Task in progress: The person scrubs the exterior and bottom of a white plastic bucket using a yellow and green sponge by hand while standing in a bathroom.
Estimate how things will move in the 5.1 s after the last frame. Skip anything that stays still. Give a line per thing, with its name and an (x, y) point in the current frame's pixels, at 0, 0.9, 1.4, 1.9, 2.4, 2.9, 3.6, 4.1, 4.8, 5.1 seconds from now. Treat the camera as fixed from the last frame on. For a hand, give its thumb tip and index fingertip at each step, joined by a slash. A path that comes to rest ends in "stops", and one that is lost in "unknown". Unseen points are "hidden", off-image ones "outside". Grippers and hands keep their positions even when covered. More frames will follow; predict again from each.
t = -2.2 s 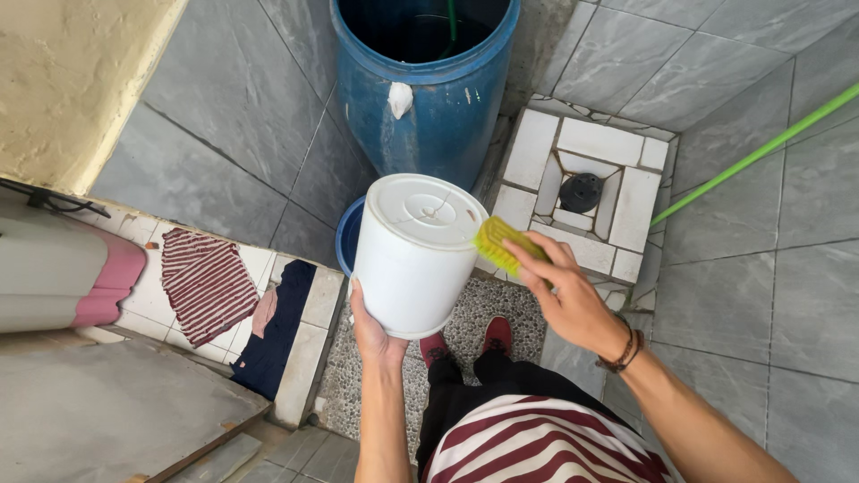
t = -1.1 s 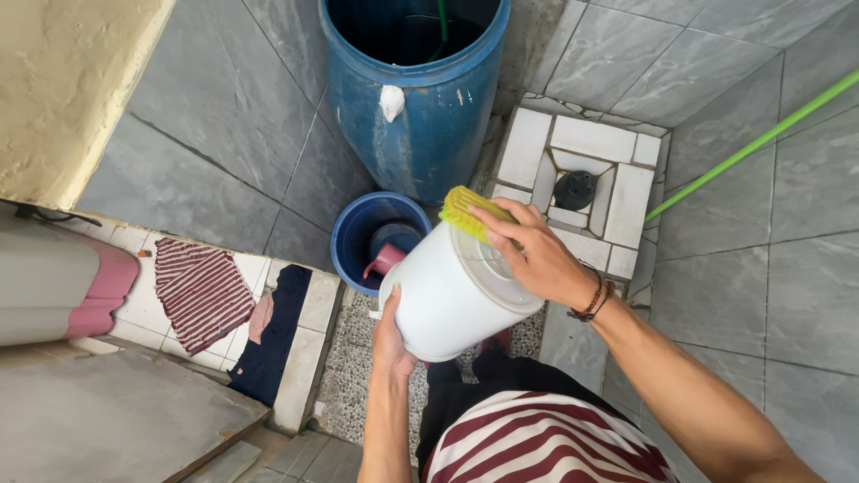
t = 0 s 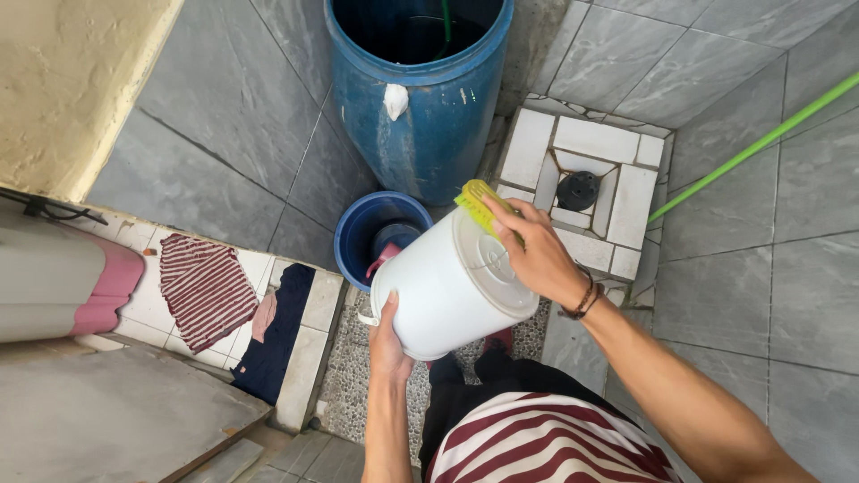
white plastic bucket: (452, 283) (445, 287) (447, 284) (450, 286) (443, 286) (440, 292) (436, 289) (433, 289) (444, 283) (437, 273)
yellow-green scrub brush: (487, 212) (488, 240) (497, 249) (500, 242) (494, 232) (492, 234) (486, 248) (481, 248) (535, 234) (527, 229)
left hand: (392, 296)/(396, 284) (396, 301)/(390, 290) (390, 302)/(387, 288) (395, 299)/(389, 286) (389, 300)/(385, 284) (388, 304)/(379, 288) (381, 310)/(376, 293) (381, 306)/(375, 290) (364, 300)/(389, 285) (356, 299)/(382, 277)
right hand: (500, 224)/(488, 194) (499, 267)/(480, 238) (519, 272)/(504, 239) (514, 267)/(496, 234) (512, 258)/(497, 224) (513, 259)/(497, 227) (501, 282)/(481, 247) (497, 278)/(478, 242) (544, 261)/(528, 229) (540, 251)/(523, 220)

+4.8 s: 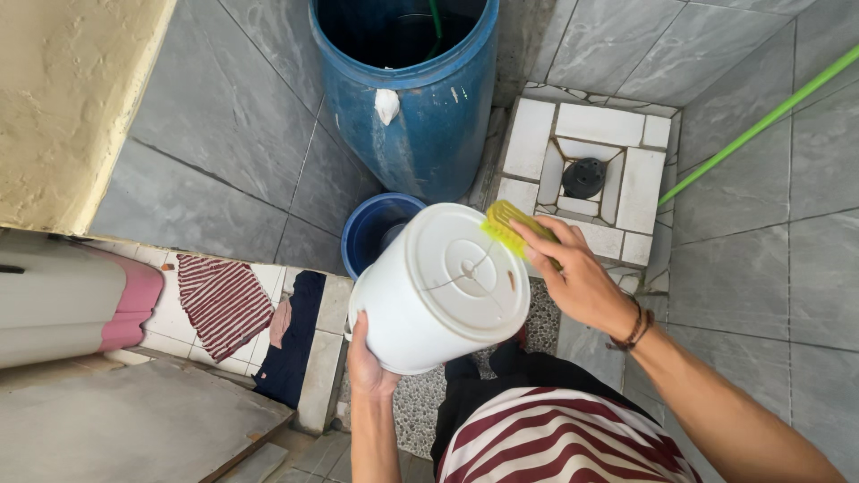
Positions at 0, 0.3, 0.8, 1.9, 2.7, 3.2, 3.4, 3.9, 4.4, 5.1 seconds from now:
yellow-green scrub brush: (518, 232) (509, 229) (486, 286) (511, 216) (471, 261) (476, 262) (503, 236) (501, 239) (491, 257) (494, 265)
left hand: (357, 313)/(381, 294) (348, 313)/(373, 287) (361, 304)/(385, 286) (371, 313)/(374, 295) (369, 312)/(375, 296) (377, 320)/(375, 305) (390, 320)/(381, 304) (388, 317)/(380, 302) (385, 317)/(378, 300) (378, 320)/(372, 303)
right hand: (529, 259)/(511, 228) (524, 250)/(504, 220) (511, 319)/(473, 286) (515, 235)/(505, 202) (487, 293)/(466, 259) (491, 291)/(471, 260) (508, 254)/(498, 222) (504, 258)/(497, 223) (497, 275)/(491, 238) (501, 295)/(484, 262)

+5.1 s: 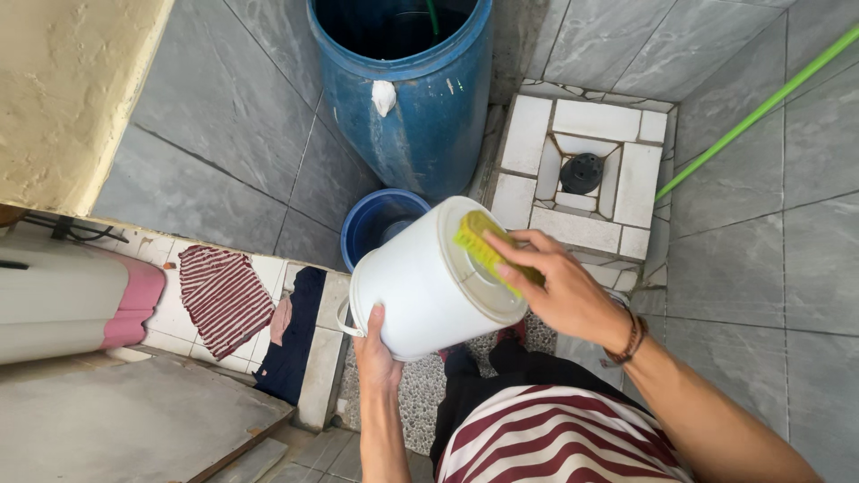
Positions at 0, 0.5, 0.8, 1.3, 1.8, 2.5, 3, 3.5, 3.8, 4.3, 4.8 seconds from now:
yellow-green scrub brush: (494, 250) (487, 260) (493, 257) (490, 253) (485, 255) (480, 259) (475, 243) (492, 235) (484, 256) (484, 254) (500, 224)
left hand: (379, 307)/(374, 292) (382, 307)/(374, 291) (387, 302)/(379, 286) (385, 306)/(378, 290) (382, 302)/(379, 287) (365, 303)/(371, 286) (370, 304)/(377, 288) (375, 305)/(376, 291) (366, 301)/(368, 284) (372, 296)/(375, 282) (356, 300)/(377, 284)
right hand: (501, 279)/(484, 248) (497, 279)/(481, 247) (504, 270)/(495, 238) (500, 269)/(490, 235) (498, 272)/(482, 236) (493, 291)/(469, 260) (484, 275)/(466, 242) (498, 260)/(481, 229) (497, 277)/(479, 247) (497, 274)/(478, 241) (508, 254)/(493, 220)

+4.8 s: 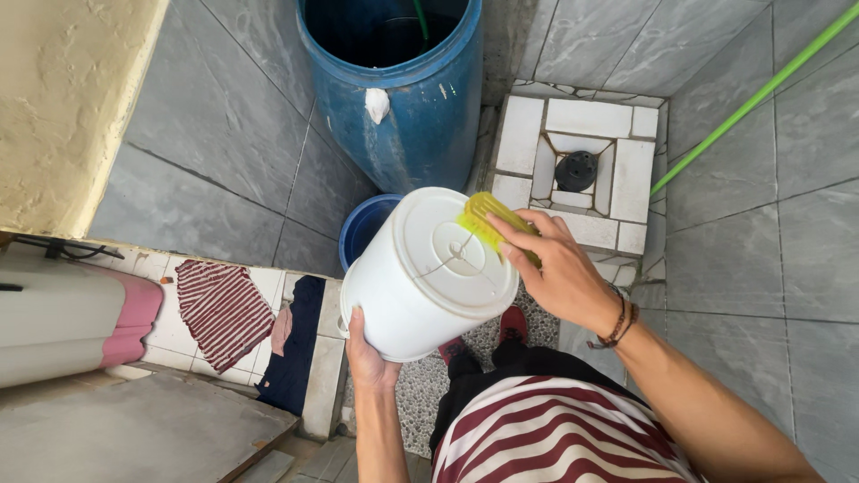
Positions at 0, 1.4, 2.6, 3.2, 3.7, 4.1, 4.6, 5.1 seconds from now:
white plastic bucket: (428, 274) (410, 268) (412, 269) (424, 272) (422, 279) (424, 283) (428, 278) (415, 278)
yellow-green scrub brush: (497, 227) (507, 230) (510, 259) (510, 228) (505, 239) (491, 285) (501, 284) (499, 263)
left hand: (355, 308)/(376, 291) (334, 305)/(357, 283) (337, 306)/(359, 282) (347, 306)/(369, 283) (348, 315)/(369, 291) (355, 312)/(379, 291) (356, 301)/(380, 283) (340, 309)/(369, 285)
right hand: (505, 256)/(489, 222) (519, 252)/(497, 217) (530, 290)/(498, 266) (521, 260)/(494, 228) (518, 264)/(491, 233) (514, 315)/(472, 295) (525, 311)/(483, 300) (534, 295)/(490, 282)

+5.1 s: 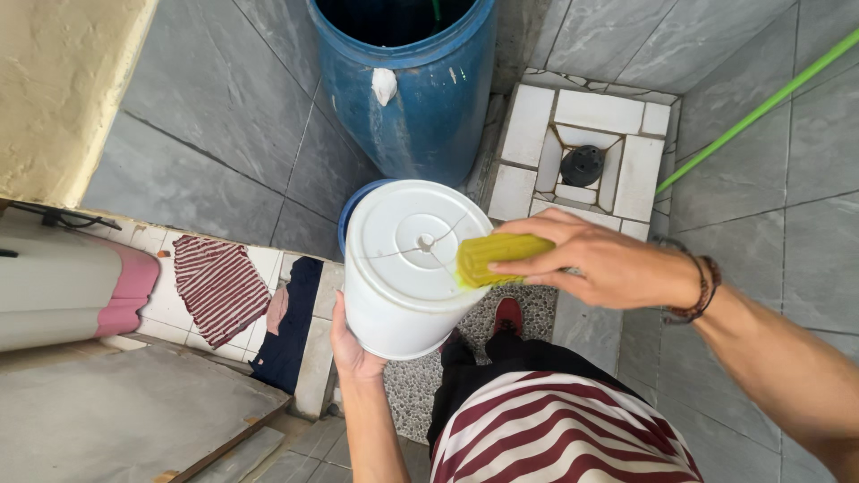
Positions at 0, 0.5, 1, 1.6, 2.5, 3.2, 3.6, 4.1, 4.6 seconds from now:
white plastic bucket: (416, 267) (451, 275) (413, 254) (408, 251) (391, 253) (395, 256) (420, 259) (427, 257) (408, 258)
yellow-green scrub brush: (503, 259) (454, 238) (482, 228) (480, 251) (485, 269) (487, 264) (483, 198) (465, 228) (469, 259)
left hand: (338, 292)/(369, 269) (378, 285)/(405, 267) (337, 295)/(357, 271) (343, 292)/(349, 272) (322, 294)/(342, 275) (322, 296)/(344, 274) (344, 293)/(364, 274) (353, 284)/(367, 270) (336, 286)/(359, 270)
right hand: (536, 294)/(492, 278) (482, 268)/(436, 255) (494, 256)/(474, 222) (496, 273)/(473, 239) (506, 284)/(477, 249) (509, 290)/(473, 262) (497, 224)/(468, 194) (488, 266)/(452, 237) (489, 288)/(454, 260)

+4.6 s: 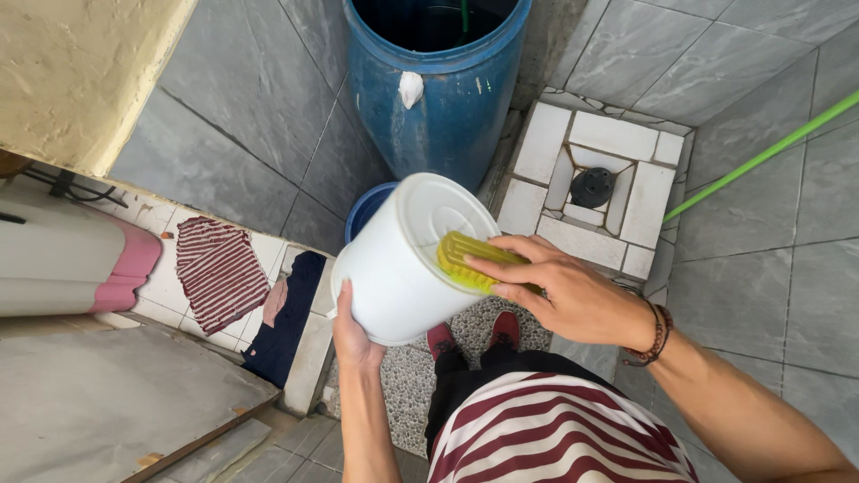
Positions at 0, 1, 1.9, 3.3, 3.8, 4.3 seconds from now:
white plastic bucket: (416, 259) (422, 250) (415, 253) (474, 293) (465, 278) (473, 269)
yellow-green scrub brush: (483, 263) (495, 228) (483, 260) (539, 269) (542, 306) (538, 293)
left hand: (344, 281)/(367, 267) (345, 280)/(367, 259) (343, 279)/(364, 262) (406, 284)/(420, 278) (405, 268)/(413, 265) (407, 262)/(425, 257)
right hand: (500, 293)/(467, 262) (505, 251)/(484, 216) (504, 289)/(472, 257) (550, 305)/(532, 263) (548, 334)/(533, 293) (547, 320)/(537, 279)

